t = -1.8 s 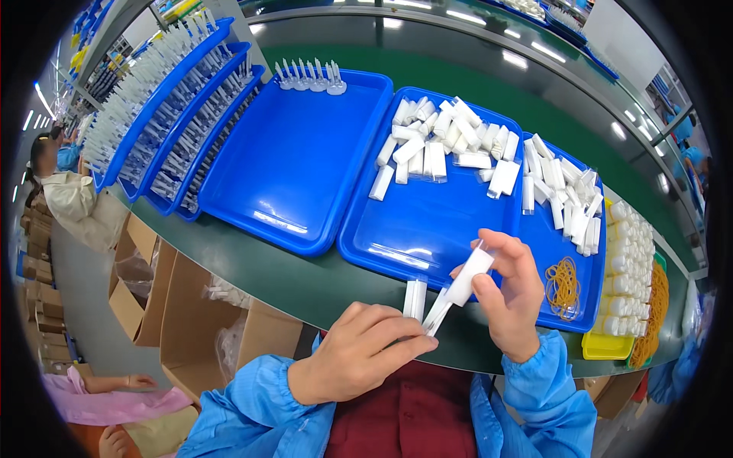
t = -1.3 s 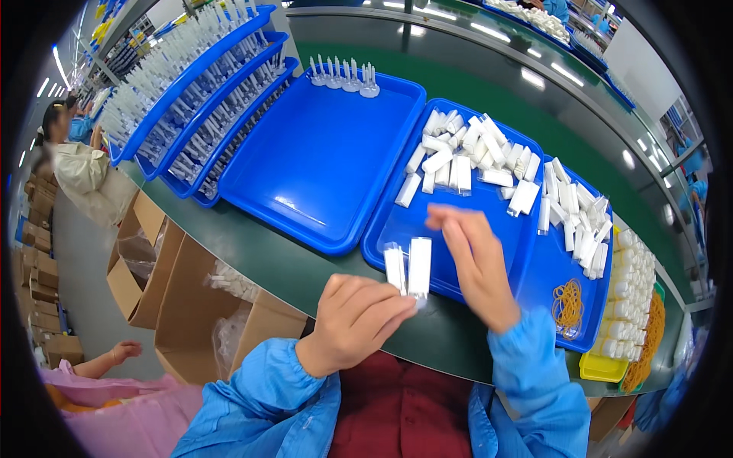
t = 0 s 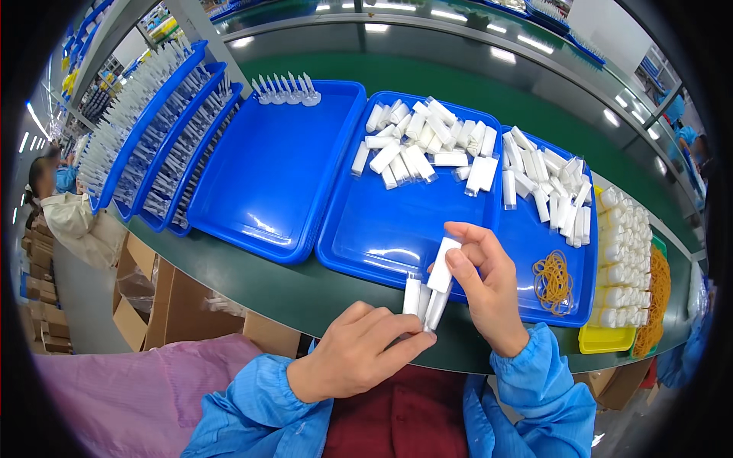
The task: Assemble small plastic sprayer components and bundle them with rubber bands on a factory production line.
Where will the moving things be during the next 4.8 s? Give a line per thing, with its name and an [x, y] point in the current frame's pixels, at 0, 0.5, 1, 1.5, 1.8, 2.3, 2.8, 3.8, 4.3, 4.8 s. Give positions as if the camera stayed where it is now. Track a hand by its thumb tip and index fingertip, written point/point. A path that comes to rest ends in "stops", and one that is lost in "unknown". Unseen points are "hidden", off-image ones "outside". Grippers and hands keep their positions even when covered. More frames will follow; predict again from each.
bunch of plastic sprayer stems: [424, 309] [444, 312] [430, 343] [437, 337] [437, 317] [423, 319] [449, 320] [407, 296] [351, 354] [266, 424]
white plastic sleeve: [443, 266] [446, 309] hidden hidden hidden hidden hidden hidden hidden hidden
left hand: [402, 349]/[431, 334] [418, 336]/[420, 311] [451, 341]/[451, 331] [452, 361]/[445, 351] [456, 348]/[448, 311] [442, 337]/[425, 329] [473, 335]/[458, 312] [479, 273]/[462, 257] [472, 325]/[465, 307] [450, 318]/[426, 276]
right hand: [449, 254]/[450, 230] [439, 312]/[455, 275] [423, 361]/[447, 295] [442, 368]/[466, 302] [548, 281]/[553, 271] [561, 282]/[569, 279] [560, 271]/[568, 274] [475, 270]/[481, 268] [445, 328]/[441, 257] [535, 210]/[506, 160]

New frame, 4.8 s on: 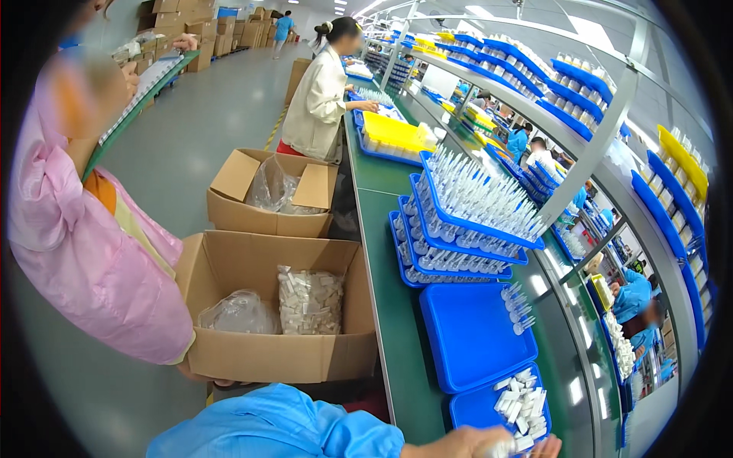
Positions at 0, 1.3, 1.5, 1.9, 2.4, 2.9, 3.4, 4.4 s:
bunch of plastic sprayer stems: [500, 448] hidden hidden outside hidden hidden hidden hidden
bunch of plastic sprayer stems: [522, 319] [522, 319] [522, 319] [522, 319] [522, 319] [522, 319] [522, 319] [499, 360]
left hand: outside/[511, 450] outside/[503, 451] outside/[516, 450] [481, 426]/[472, 449] [481, 409]/[484, 394] [475, 419]/[480, 410] [499, 344]/[506, 342] [478, 367]/[487, 368]
right hand: outside/[551, 441] outside outside [426, 457]/[449, 451] unknown

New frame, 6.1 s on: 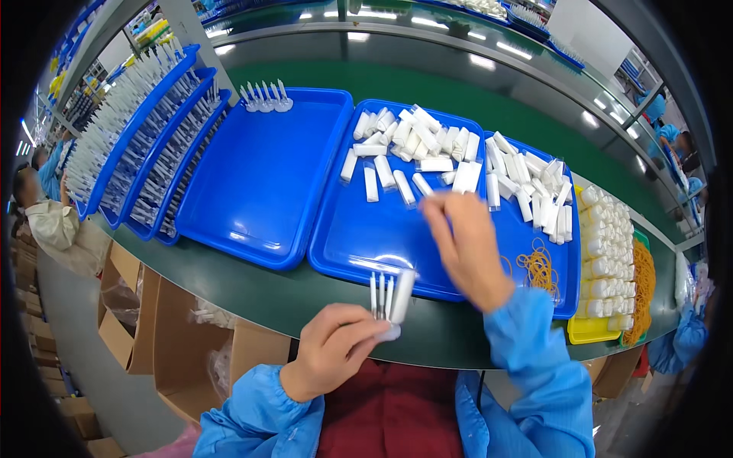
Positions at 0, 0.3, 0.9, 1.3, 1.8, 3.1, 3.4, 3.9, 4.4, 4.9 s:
bunch of plastic sprayer stems: [387, 306] [358, 280] [404, 304] [396, 312] [357, 270] [370, 298] [352, 266] [389, 293] [413, 305] [409, 335]
white plastic sleeve: [402, 297] [367, 273] [415, 302] hidden hidden hidden hidden hidden hidden hidden
white plastic sleeve: [424, 187] [430, 204] [433, 265] [416, 307] [367, 263] hidden hidden hidden hidden hidden
white plastic sleeve: [404, 188] [404, 188] [404, 188] [404, 188] [404, 225] [369, 290] [353, 255] hidden hidden hidden
white plastic sleeve: [385, 172] [385, 172] [385, 172] [385, 172] [385, 172] [385, 172] [385, 173] [418, 231] [421, 300] hidden
left hand: [381, 334]/[387, 321] [363, 312]/[367, 303] [389, 341]/[412, 332] [388, 333]/[380, 314] [360, 305]/[371, 295] [357, 329]/[358, 316] [360, 301]/[365, 291] [376, 334]/[399, 321] [396, 345]/[411, 328] [415, 355]/[422, 323]
right hand: [428, 217]/[427, 210] [435, 233]/[429, 224] [438, 255]/[432, 230] [404, 313]/[411, 274] [415, 224]/[411, 209] [378, 306]/[385, 262] [400, 188]/[385, 175] [422, 227]/[414, 198] [417, 299]/[422, 267] [413, 342]/[419, 296]

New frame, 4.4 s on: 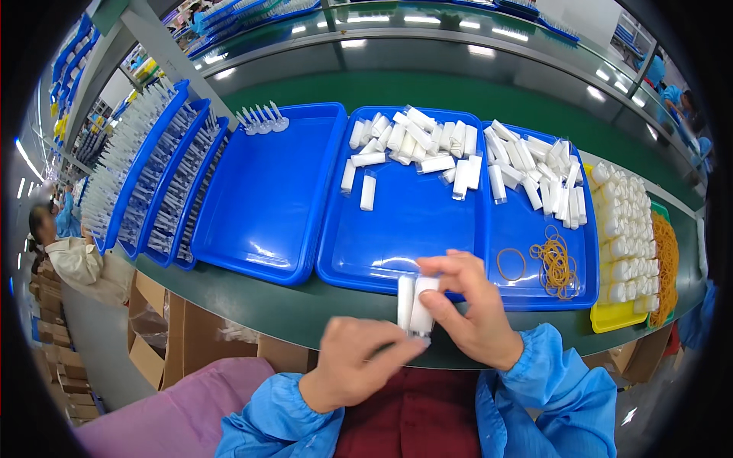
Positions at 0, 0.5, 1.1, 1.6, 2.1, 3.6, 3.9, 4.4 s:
bunch of plastic sprayer stems: [415, 309] [411, 339] [416, 348] [403, 310] [422, 331] [465, 342] [427, 324] [437, 335]
orange rubber band: [511, 264] [511, 264] [492, 294] [468, 327] [426, 323] [465, 341] [424, 341] [418, 338]
left hand: [406, 349]/[415, 332] [425, 358]/[434, 325] [448, 361]/[436, 359] [454, 315]/[433, 308] [440, 353]/[431, 336] [452, 333]/[466, 261] [463, 342]/[462, 336] [453, 336]/[425, 257]
right hand: [421, 302]/[424, 270] [419, 345]/[420, 300] [480, 315]/[484, 275] [475, 317]/[482, 302] [448, 352]/[446, 294] [445, 364]/[463, 294] [470, 394]/[450, 385] [439, 352]/[449, 274]

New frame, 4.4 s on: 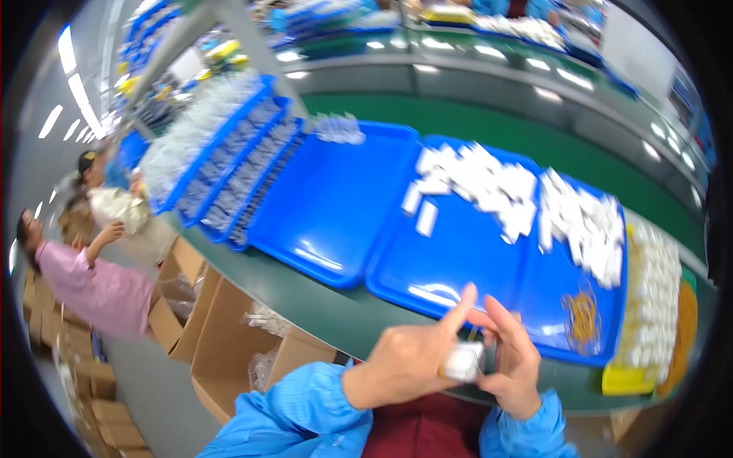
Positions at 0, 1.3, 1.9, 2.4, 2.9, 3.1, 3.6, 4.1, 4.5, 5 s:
bunch of plastic sprayer stems: [463, 361] [655, 375] [648, 374] stops
bunch of plastic sprayer stems: [349, 131] [349, 131] [349, 131] [349, 131] [372, 134] [431, 273] [451, 349] [396, 313] [394, 319] [439, 359]
white plastic sleeve: hidden hidden hidden [483, 262] [492, 283] [503, 275] [486, 322] [408, 309] [408, 317] [450, 366]
white plastic sleeve: [427, 219] [427, 219] [427, 219] [427, 219] [427, 219] [427, 219] [427, 219] [427, 219] [437, 255] [476, 340]
left hand: [475, 367]/[468, 288] [480, 314]/[477, 289] [431, 305]/[438, 281] [367, 172]/[369, 164] [373, 151]/[377, 139] [411, 312]/[426, 306] [436, 378]/[450, 368] [397, 343]/[397, 337] [390, 350]/[396, 344] [414, 392]/[433, 385]
right hand: [459, 378]/[485, 308] [650, 374]/[664, 369] [539, 258]/[541, 236] [490, 263]/[483, 250] [477, 295]/[493, 246] [505, 265]/[502, 245] [484, 317]/[484, 284] [450, 247]/[427, 219] [441, 264]/[447, 254] [456, 313]/[475, 322]

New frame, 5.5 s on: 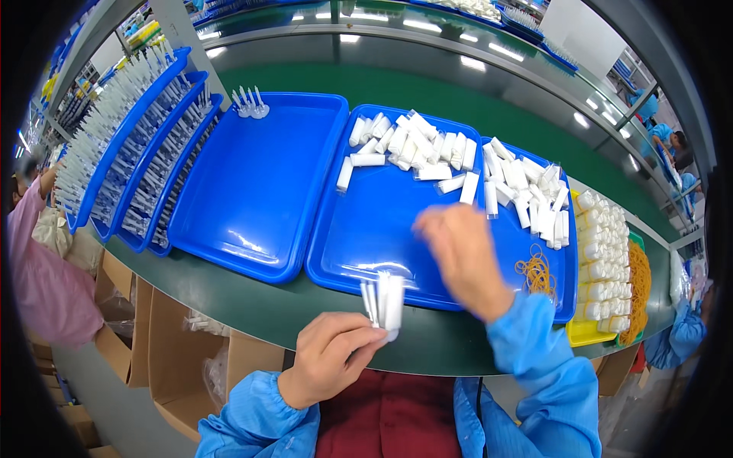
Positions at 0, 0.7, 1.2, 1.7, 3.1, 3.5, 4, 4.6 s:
bunch of plastic sprayer stems: [383, 308] [379, 301] [392, 317] [371, 280] [420, 326] [424, 314] [433, 345] [430, 336]
white plastic sleeve: [468, 189] [416, 251] [427, 277] [385, 274] hidden hidden hidden hidden
white plastic sleeve: [451, 183] [451, 183] [451, 183] [425, 205] [447, 290] [450, 311] hidden hidden
left hand: [378, 338]/[380, 328] [367, 337]/[388, 328] [377, 357]/[402, 342] [372, 314]/[380, 306] [402, 364]/[422, 351] [407, 348]/[408, 326] [453, 357]/[453, 344] [455, 352]/[445, 342]
right hand: [426, 241]/[424, 229] [417, 259]/[424, 243] [423, 275]/[427, 241] [432, 216]/[416, 190] [445, 278]/[449, 256] [432, 306]/[448, 277] [420, 370]/[440, 317] [530, 280]/[536, 271]

